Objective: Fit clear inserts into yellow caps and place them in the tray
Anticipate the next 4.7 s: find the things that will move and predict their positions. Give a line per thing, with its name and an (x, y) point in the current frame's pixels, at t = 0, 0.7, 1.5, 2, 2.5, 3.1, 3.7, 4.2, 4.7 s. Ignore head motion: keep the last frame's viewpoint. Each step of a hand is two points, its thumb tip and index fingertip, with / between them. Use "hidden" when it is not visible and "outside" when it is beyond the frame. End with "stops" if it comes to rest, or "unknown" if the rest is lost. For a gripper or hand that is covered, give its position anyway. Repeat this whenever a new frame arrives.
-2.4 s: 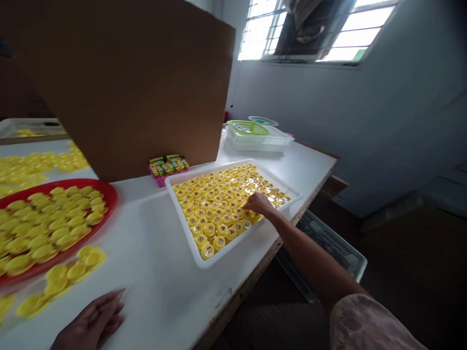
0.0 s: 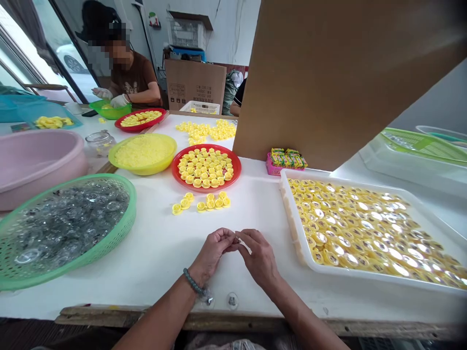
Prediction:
yellow cap: (202, 206) (202, 206) (204, 210) (202, 224) (226, 244) (228, 245) stops
clear printed insert: (238, 238) (236, 234) (232, 239) (234, 241) (237, 245) (230, 244) stops
left hand: (236, 236)/(236, 238) (234, 230)/(236, 233) (210, 215)/(212, 209) (206, 222)/(206, 219) (221, 237)/(223, 235) (224, 240)/(226, 240) (226, 242)/(227, 242) (227, 241)/(229, 242) (233, 242)/(227, 242)
right hand: (241, 243)/(234, 235) (240, 234)/(241, 234) (230, 243)/(229, 234) (231, 247)/(233, 237) (235, 251)/(235, 241) (231, 249)/(230, 245) (234, 250)/(233, 248) (235, 248)/(233, 247) (231, 253)/(232, 247)

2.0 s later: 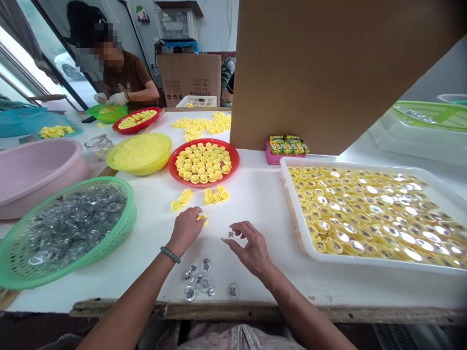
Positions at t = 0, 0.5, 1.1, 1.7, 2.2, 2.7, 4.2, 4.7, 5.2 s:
yellow cap: (202, 219) (227, 237) (227, 238) (230, 239) (229, 238) (230, 240) (412, 211) hidden hidden
clear printed insert: (231, 234) (235, 238) (229, 237) (230, 238) (229, 237) (229, 239) (426, 210) hidden hidden
left hand: (204, 217)/(204, 214) (219, 231)/(221, 228) (222, 233)/(224, 234) (225, 235)/(226, 236) (225, 234)/(228, 235) (231, 235)/(226, 235) unknown
right hand: (228, 240)/(230, 231) (233, 244)/(232, 234) (230, 242)/(229, 238) (233, 243)/(232, 241) (234, 241)/(232, 240) (230, 245)/(232, 240) (422, 217)/(422, 217) (412, 228)/(414, 228) (395, 212)/(380, 199)

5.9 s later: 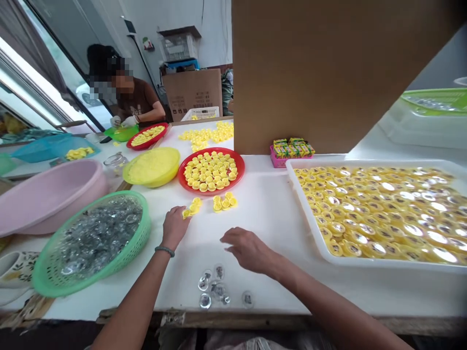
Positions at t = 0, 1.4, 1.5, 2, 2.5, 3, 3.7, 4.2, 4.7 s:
yellow cap: (186, 213) (223, 242) (223, 242) (223, 242) (225, 240) (234, 246) (232, 246) (235, 251) (237, 252)
clear printed insert: hidden (236, 261) (236, 259) (232, 260) (236, 238) (234, 243) (233, 244) (235, 249) (237, 251)
left hand: (188, 216)/(186, 208) (235, 260)/(240, 259) (233, 259)/(239, 255) (230, 257)/(230, 264) (225, 244)/(225, 234) (235, 249)/(235, 232) (237, 250)/(233, 228) (235, 248)/(231, 237) (235, 246)/(231, 239)
right hand: (229, 248)/(221, 244) (238, 265)/(241, 261) (235, 264)/(241, 260) (233, 269)/(228, 257) (239, 244)/(231, 235) (241, 247)/(227, 242) (238, 248)/(231, 246) (240, 251)/(237, 252) (237, 256)/(233, 252)

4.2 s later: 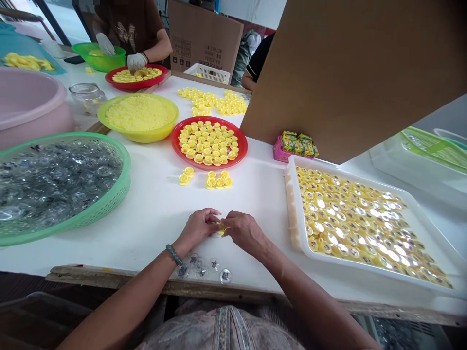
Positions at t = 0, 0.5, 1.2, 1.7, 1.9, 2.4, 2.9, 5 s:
yellow cap: (221, 229) (224, 231) (237, 235) (237, 236) (235, 235) (237, 236) (235, 239) hidden
clear printed insert: (222, 227) (225, 230) (238, 234) (238, 236) (236, 235) (238, 235) (236, 237) hidden
left hand: (224, 227)/(221, 215) (225, 225)/(220, 217) (241, 230)/(232, 226) (240, 233)/(235, 228) (236, 236)/(233, 229) (236, 233)/(232, 227) (237, 234)/(234, 228) (241, 227)/(234, 225)
right hand: (226, 230)/(223, 230) (223, 235)/(220, 230) (236, 241)/(235, 232) (238, 241)/(235, 236) (238, 240)/(235, 238) (237, 244)/(236, 231) (237, 243)/(233, 238) (405, 239)/(395, 229)

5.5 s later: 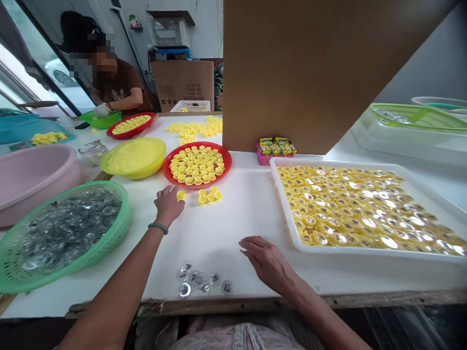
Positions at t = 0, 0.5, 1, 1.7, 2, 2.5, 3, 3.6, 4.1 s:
yellow cap: (184, 204) (192, 206) (198, 233) (204, 236) (204, 236) (204, 236) (204, 236) (216, 245) (217, 246)
clear printed insert: (215, 278) (215, 278) (219, 276) (225, 273) (223, 260) (216, 256) (218, 245) stops
yellow cap: (181, 195) (197, 202) (199, 207) stops
left hand: (180, 200)/(179, 188) (192, 210)/(194, 198) (203, 235)/(200, 224) (221, 274)/(226, 268) (222, 260)/(221, 264) (211, 253)/(210, 253) (199, 227)/(205, 225) (211, 237)/(214, 241) (212, 241)/(216, 241)
right hand: (245, 251)/(237, 247) (227, 269)/(218, 263) (225, 275)/(218, 272) (230, 280)/(229, 274) (223, 263)/(224, 262) (215, 261)/(215, 251) (214, 251)/(213, 242) (219, 249)/(215, 243) (219, 248)/(213, 248)

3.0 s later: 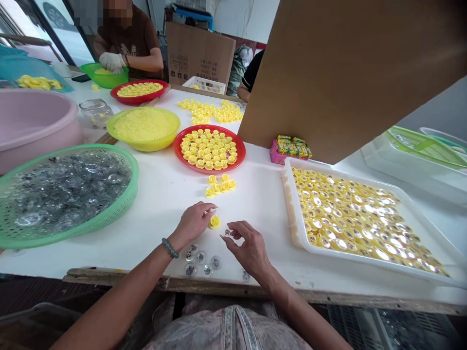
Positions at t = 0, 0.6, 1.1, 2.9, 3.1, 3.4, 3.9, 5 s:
yellow cap: (215, 222) (224, 231) (224, 233) hidden hidden hidden hidden hidden
clear printed insert: (246, 275) (246, 275) (246, 275) (246, 275) (246, 275) (246, 275) (246, 273) (235, 268)
left hand: (213, 212)/(218, 210) (222, 224)/(224, 227) (223, 227)/(225, 228) unknown
right hand: (227, 238)/(226, 229) (229, 236)/(225, 230) (228, 235)/(223, 235) (410, 258)/(410, 257) (399, 246)/(392, 234) (271, 274)/(261, 262) (249, 261)/(245, 263) (241, 276)/(240, 275)

